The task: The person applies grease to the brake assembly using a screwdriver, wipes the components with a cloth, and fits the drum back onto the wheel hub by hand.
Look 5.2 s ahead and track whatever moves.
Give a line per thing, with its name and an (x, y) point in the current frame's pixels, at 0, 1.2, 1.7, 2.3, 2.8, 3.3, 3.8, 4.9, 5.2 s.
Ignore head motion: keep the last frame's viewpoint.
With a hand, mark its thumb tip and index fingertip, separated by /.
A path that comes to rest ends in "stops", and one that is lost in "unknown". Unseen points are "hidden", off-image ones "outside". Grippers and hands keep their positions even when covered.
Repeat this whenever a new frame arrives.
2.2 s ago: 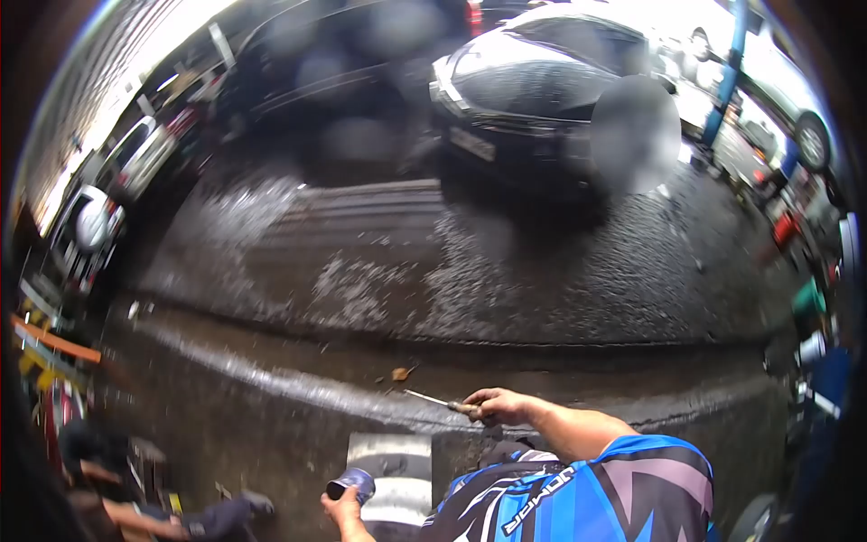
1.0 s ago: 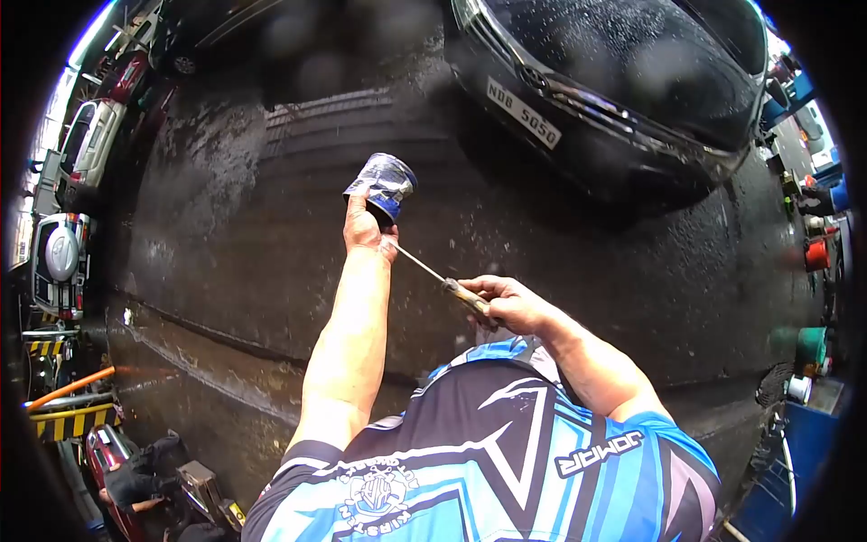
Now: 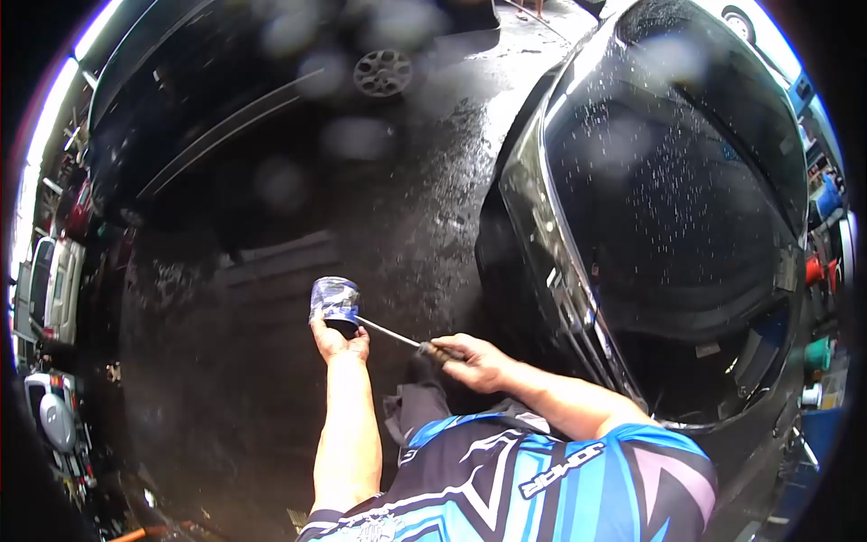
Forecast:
blue grease tub: (335, 304) (458, 59) (502, 56) (523, 36) (547, 39) (566, 33) (545, 13) outside (559, 6)
screwdriver: (412, 343) (448, 79) (487, 63) (518, 48) (551, 39) (569, 31) (551, 18) (575, 5) (582, 16)
left hand: (315, 303)/(329, 300) (455, 54)/(460, 60) (501, 46)/(506, 51) (521, 27)/(528, 30) (547, 28)/(548, 33) (565, 23)/(564, 28) (544, 5)/(546, 9) outside (563, 1)/(560, 3)
right hand: (448, 362)/(434, 342) (451, 87)/(447, 91) (482, 75)/(487, 68) (520, 48)/(517, 49) (549, 41)/(554, 39) (570, 32)/(571, 33) (557, 18)/(553, 20) (574, 5)/(576, 6) (579, 15)/(582, 17)

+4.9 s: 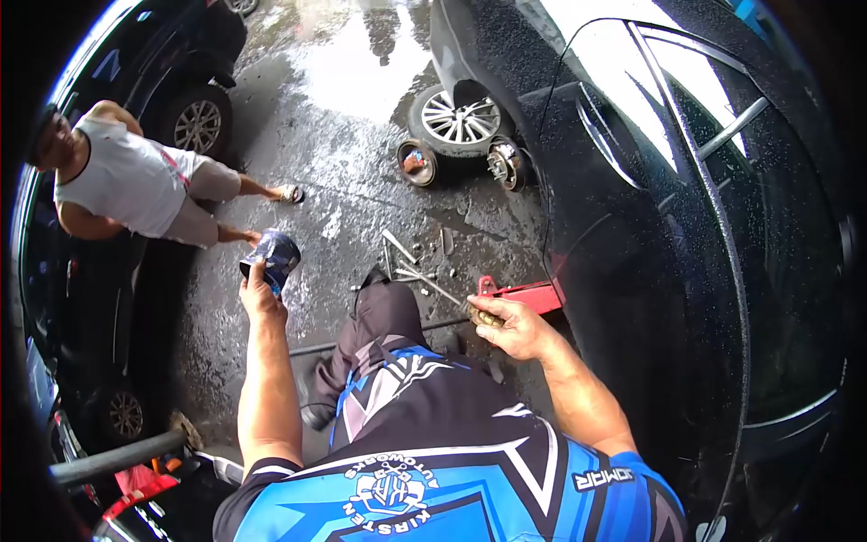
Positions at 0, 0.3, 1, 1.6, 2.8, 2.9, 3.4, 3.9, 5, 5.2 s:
blue grease tub: (274, 260) (308, 212) (320, 163) (405, 146) (459, 184) stops
screwdriver: (458, 302) (485, 267) (393, 155) (455, 204) (457, 205) (458, 185) (458, 172) (463, 173) (467, 184) (468, 185)
left hand: (261, 257)/(261, 254) (304, 200)/(295, 201) (317, 158)/(311, 142) (402, 143)/(405, 127) (453, 181)/(467, 173) (463, 166)/(473, 157) (441, 143)/(443, 139) (442, 141)/(444, 138) (500, 138)/(497, 140) (502, 139)/(499, 139)
right hand: (479, 332)/(469, 301) (493, 299)/(496, 279) (386, 164)/(399, 165) (450, 207)/(457, 211) (455, 212)/(462, 213) (457, 192)/(465, 192) (459, 173)/(465, 174) (465, 175)/(472, 176) (467, 185)/(473, 187) (469, 187)/(475, 189)

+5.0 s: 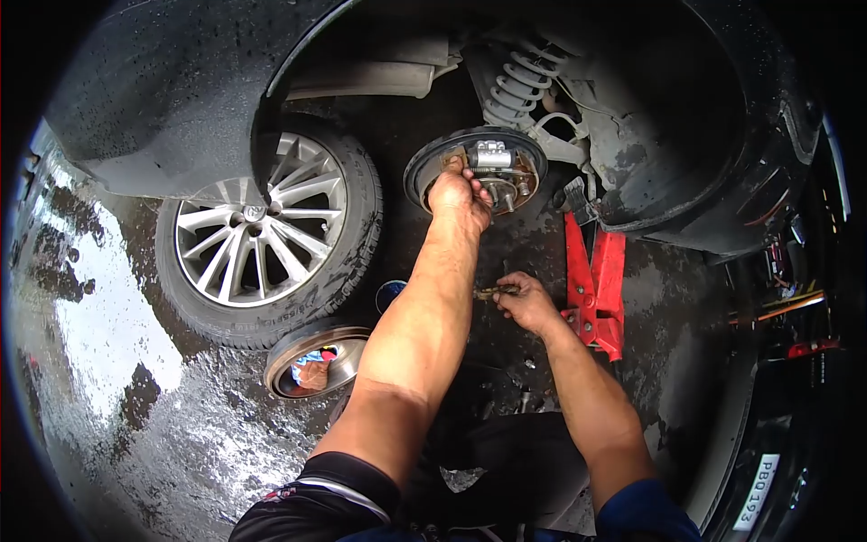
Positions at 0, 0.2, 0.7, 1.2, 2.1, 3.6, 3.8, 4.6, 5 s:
screwdriver: (485, 293) (487, 292) (490, 285) (489, 286) (490, 282) (486, 293) (473, 296) (470, 284) (467, 277)
left hand: (453, 155)/(464, 163) (461, 152)/(467, 157) (459, 153)/(467, 158) (456, 150)/(467, 158) (453, 150)/(463, 160) (458, 154)/(462, 183) (458, 153)/(445, 164) (432, 131)/(423, 134) (397, 195)/(399, 211)
right hand: (495, 295)/(497, 282) (502, 292)/(504, 281) (507, 282)/(509, 272) (502, 285)/(505, 275) (510, 275)/(512, 268) (509, 284)/(509, 279) (491, 285)/(494, 290) (600, 339)/(577, 331) (490, 267)/(490, 270)

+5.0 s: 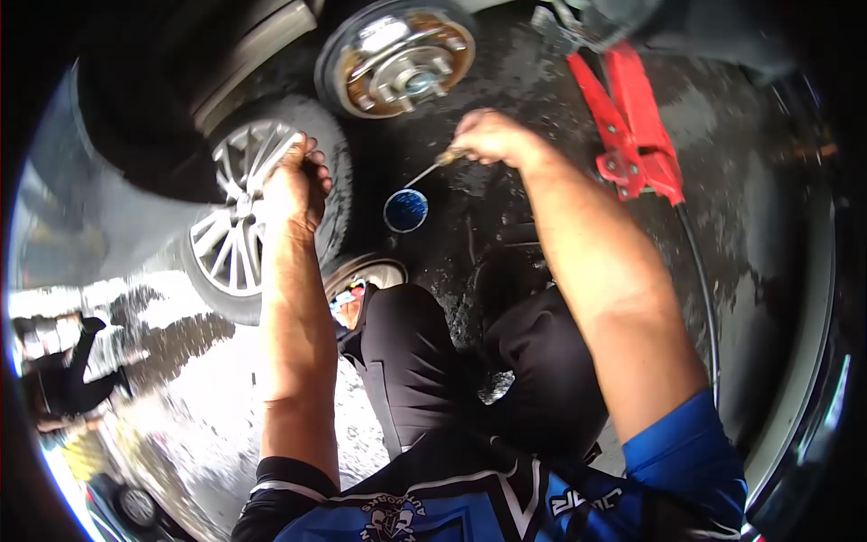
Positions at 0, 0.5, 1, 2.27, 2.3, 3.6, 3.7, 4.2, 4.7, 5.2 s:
screwdriver: (436, 164) (458, 214) (429, 227) (410, 221) (413, 221) hidden hidden hidden hidden hidden
left hand: (303, 133)/(316, 143) (254, 264)/(262, 265) (267, 285)/(267, 284) (249, 335)/(248, 333) (249, 338)/(248, 334) unknown
right hand: (454, 143)/(460, 146) (492, 225)/(483, 209) (461, 243)/(455, 230) (413, 222)/(420, 211) (416, 223)/(424, 213) (93, 490)/(120, 510) unknown

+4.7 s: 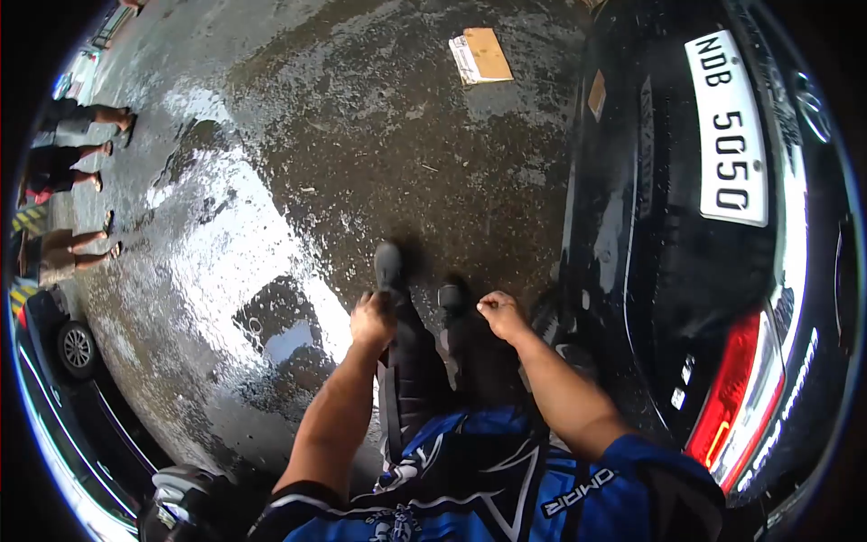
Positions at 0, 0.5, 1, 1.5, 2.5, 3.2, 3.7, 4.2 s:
multicolored cloth: (582, 405) (582, 405) (582, 405) (582, 405) (582, 405) (582, 405) (587, 407) (613, 453)
small metal pin: hidden (434, 160) (429, 163) (449, 258) (510, 538) hidden hidden hidden
left hand: (391, 302)/(387, 294) (424, 161)/(426, 161) (428, 167)/(430, 164) (447, 253)/(450, 251) (510, 541)/(512, 534) (591, 454)/(596, 442) (587, 411)/(585, 400) (605, 449)/(607, 445)
right hand: (479, 305)/(482, 303) (459, 279)/(463, 283) (433, 261)/(439, 262) (453, 261)/(450, 267) (513, 536)/(504, 535) (586, 500)/(589, 499) (591, 471)/(587, 469) (601, 450)/(601, 443)

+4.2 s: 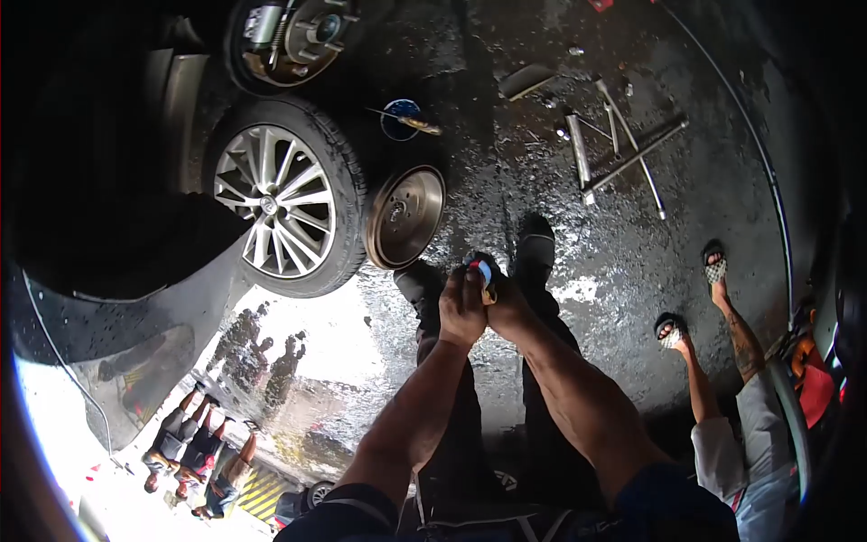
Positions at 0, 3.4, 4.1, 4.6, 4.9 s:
multicolored cloth: (481, 279) (340, 209) stops
left hand: (480, 274)/(478, 261) outside outside/(414, 533) (364, 465)/(362, 450) (413, 398)/(418, 396)
right hand: (469, 288)/(471, 265) outside outside (586, 501)/(581, 488) (640, 268)/(620, 263)

